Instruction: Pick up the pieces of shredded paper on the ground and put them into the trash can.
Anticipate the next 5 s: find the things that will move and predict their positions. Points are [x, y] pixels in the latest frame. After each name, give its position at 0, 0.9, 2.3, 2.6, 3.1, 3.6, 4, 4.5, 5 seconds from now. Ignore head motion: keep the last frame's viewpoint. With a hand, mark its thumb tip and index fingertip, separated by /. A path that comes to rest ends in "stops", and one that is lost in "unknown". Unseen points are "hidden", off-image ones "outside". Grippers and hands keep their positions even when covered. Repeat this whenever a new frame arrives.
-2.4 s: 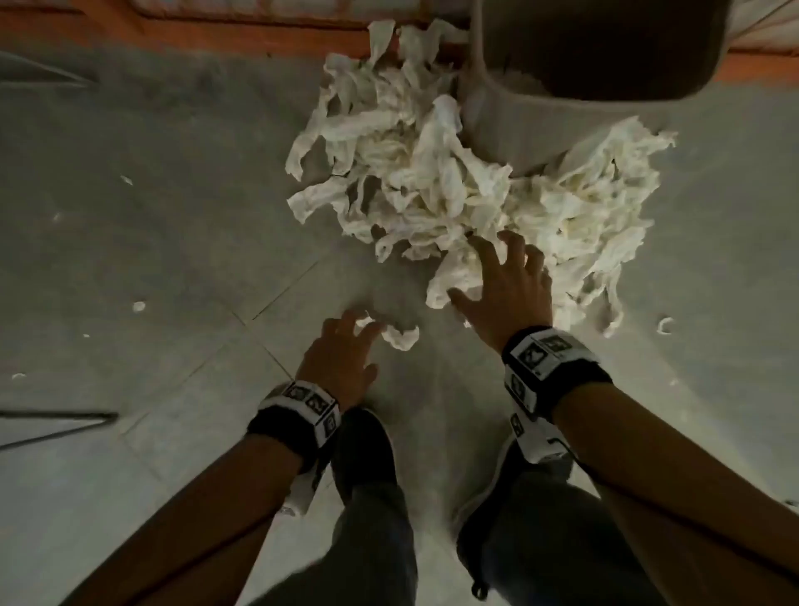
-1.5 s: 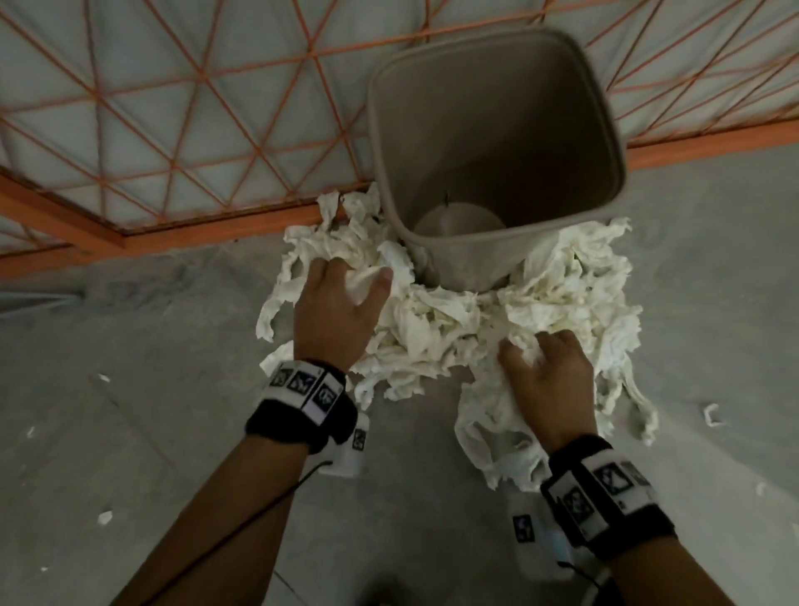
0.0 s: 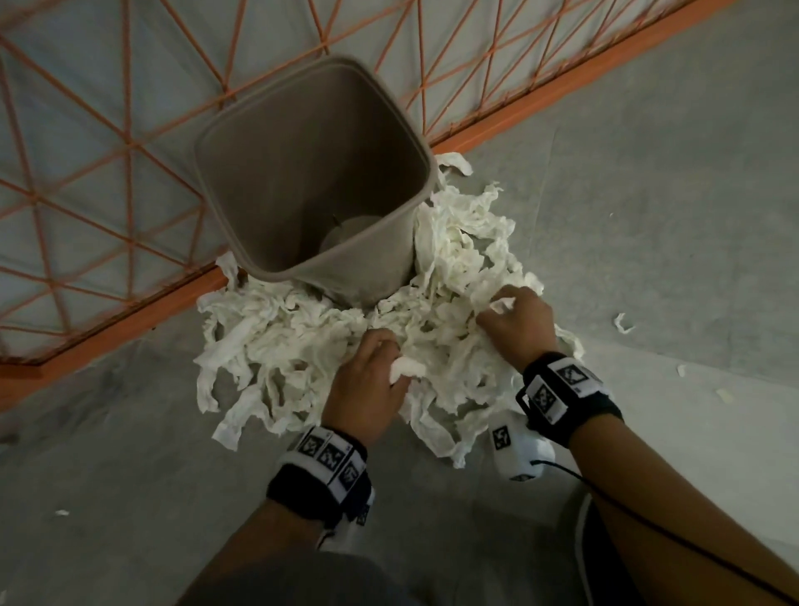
handful of white shredded paper: [404, 369] [437, 422] [469, 381] [471, 342] [474, 427] [458, 393] [472, 406] [426, 392] [356, 382]
bunch of white shredded paper: [468, 362] [493, 369] [548, 397] [546, 404] [540, 412] [541, 402] [574, 398] [475, 332] [466, 329]
left hand: [404, 379]/[399, 357] [433, 441]/[454, 403] [468, 360]/[510, 311] [490, 333]/[490, 323] [494, 437]/[492, 410] [474, 395]/[474, 381] [497, 447]/[494, 424] [422, 412]/[430, 373] [376, 387]/[358, 377]
right hand: [482, 312]/[488, 301] [515, 332]/[522, 327] [592, 357]/[599, 352] [579, 383]/[592, 370] [557, 387]/[575, 362] [569, 390]/[573, 384] [600, 364]/[593, 378] [472, 327]/[485, 270] [457, 304]/[464, 303]

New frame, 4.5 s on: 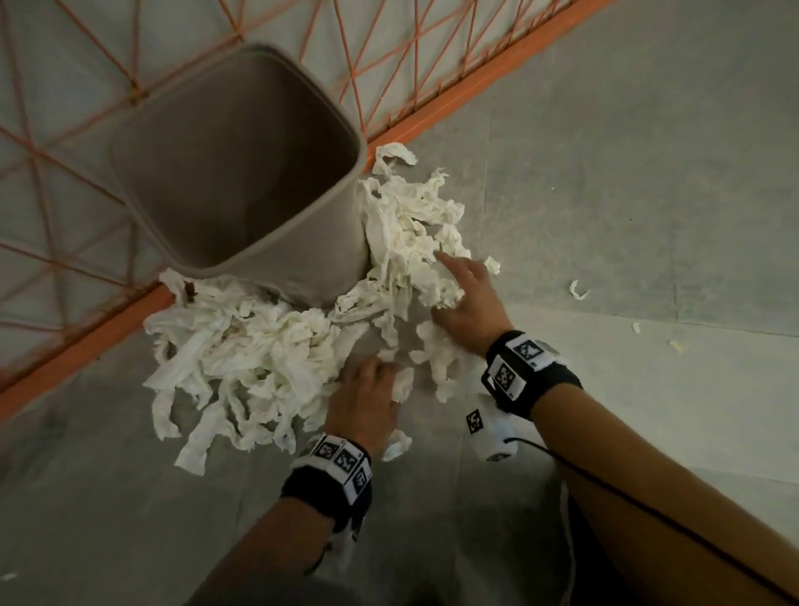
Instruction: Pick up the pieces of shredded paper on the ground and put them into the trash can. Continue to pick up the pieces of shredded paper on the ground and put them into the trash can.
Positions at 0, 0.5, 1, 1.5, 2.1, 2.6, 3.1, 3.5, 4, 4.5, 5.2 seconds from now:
handful of white shredded paper: [401, 387] [321, 383] [199, 51] [254, 224] stops
bunch of white shredded paper: [439, 319] [432, 317] [420, 109] [294, 204] stops
wad of white shredded paper: [212, 362] [212, 362] [212, 362] [212, 362] [212, 362] [171, 357] [191, 392] [167, 395] [174, 426] [181, 428] [227, 258]
wad of white shredded paper: [293, 356] [293, 356] [293, 356] [293, 356] [293, 356] [279, 383] [267, 362] [236, 342] [246, 338] [255, 362] [280, 365]
left hand: [394, 404]/[397, 363] [331, 373]/[309, 364] outside outside [235, 362]/[209, 316] [173, 391]/[155, 387] [205, 401]/[180, 412] [170, 417]/[174, 393] [155, 435]/[130, 408] [172, 430]/[172, 448] [230, 271]/[226, 261]
right hand: [432, 309]/[437, 251] [414, 288]/[422, 287] outside [112, 180]/[149, 184] [363, 312]/[344, 317] [274, 358]/[261, 328] [287, 419]/[269, 368] [265, 369]/[217, 322] [260, 365]/[271, 340] [264, 382]/[274, 349] [279, 373]/[269, 347]

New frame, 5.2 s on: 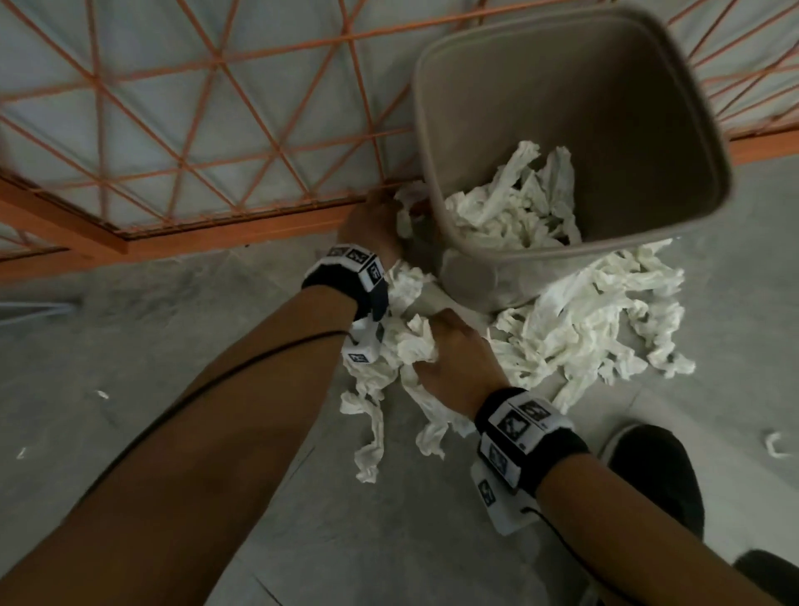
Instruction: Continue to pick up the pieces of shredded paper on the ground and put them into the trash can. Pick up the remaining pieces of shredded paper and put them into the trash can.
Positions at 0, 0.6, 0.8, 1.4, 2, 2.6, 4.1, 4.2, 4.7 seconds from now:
wad of white shredded paper: [406, 212] [277, 289] [342, 333] [295, 340] [369, 416] [472, 368] [533, 189] stops
wad of white shredded paper: [418, 350] [393, 327] [418, 350] [425, 363] [481, 388] [477, 441] [583, 188] stops
left hand: [407, 228]/[404, 215] [303, 287]/[283, 300] [362, 349]/[335, 318] [286, 331]/[286, 318] [372, 437]/[356, 388] [457, 391]/[488, 337] outside outside/[617, 50] unknown
right hand: [419, 360]/[418, 327] [395, 341]/[411, 312] [409, 348]/[419, 327] [404, 354]/[423, 362] [471, 365]/[476, 351] [473, 443]/[480, 440] [601, 4]/[586, 16] [630, 38]/outside unknown

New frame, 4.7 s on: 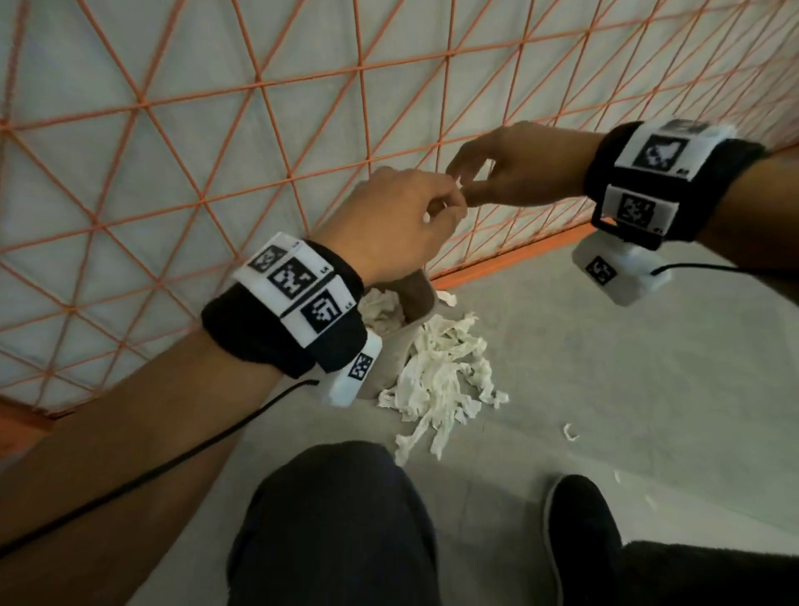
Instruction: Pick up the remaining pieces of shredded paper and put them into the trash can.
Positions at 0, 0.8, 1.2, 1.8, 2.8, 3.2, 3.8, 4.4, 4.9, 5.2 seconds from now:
clump of white paper strips: [431, 375] [453, 349] [447, 353] [468, 360] [443, 406] [418, 415] [382, 420] [393, 443] [371, 478] [336, 466]
small clump of white paper strips: [474, 362] [474, 362] [455, 313] [475, 333] [469, 342] [473, 395] [483, 361] [451, 402] [467, 386] [476, 356]
left hand: [465, 203]/[469, 210] [468, 345]/[451, 335] [454, 344]/[433, 325] [458, 343]/[453, 339] [448, 415]/[410, 379] [420, 416]/[413, 422] [389, 403]/[387, 409] [399, 436]/[394, 439] [363, 454]/[354, 442] [346, 431]/[341, 433]
right hand: [455, 194]/[446, 181] [493, 332]/[477, 311] [452, 330]/[425, 301] [475, 337]/[467, 340] [477, 356]/[468, 342] [481, 410]/[468, 396] [467, 357]/[475, 359] [456, 418]/[445, 398] [450, 387]/[465, 397] [459, 328]/[465, 352]

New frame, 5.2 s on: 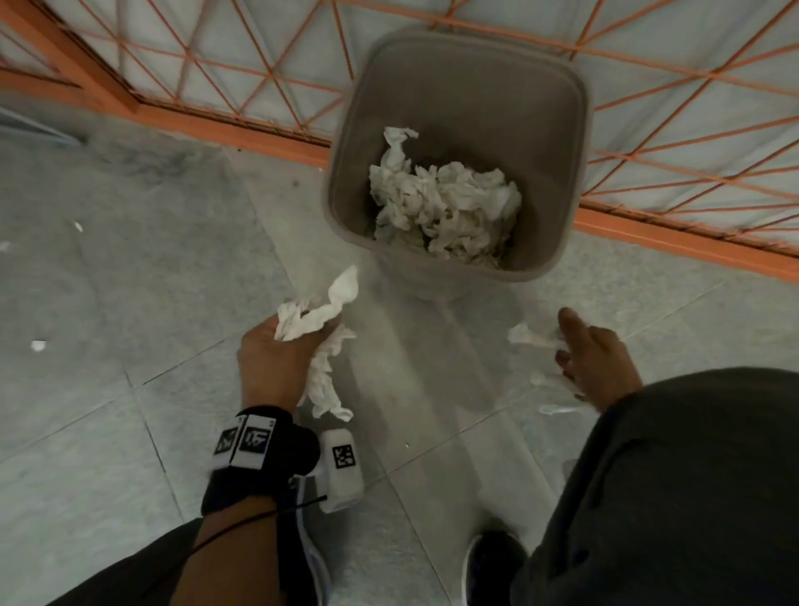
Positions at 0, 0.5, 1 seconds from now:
clump of white paper strips: [318, 335] outside [458, 118]
small clump of white paper strips: [547, 362] [776, 146] [500, 167]
left hand: [335, 320]/[327, 318] outside [475, 111]/[478, 117]
right hand: [562, 305]/[544, 335] outside [494, 124]/[474, 136]

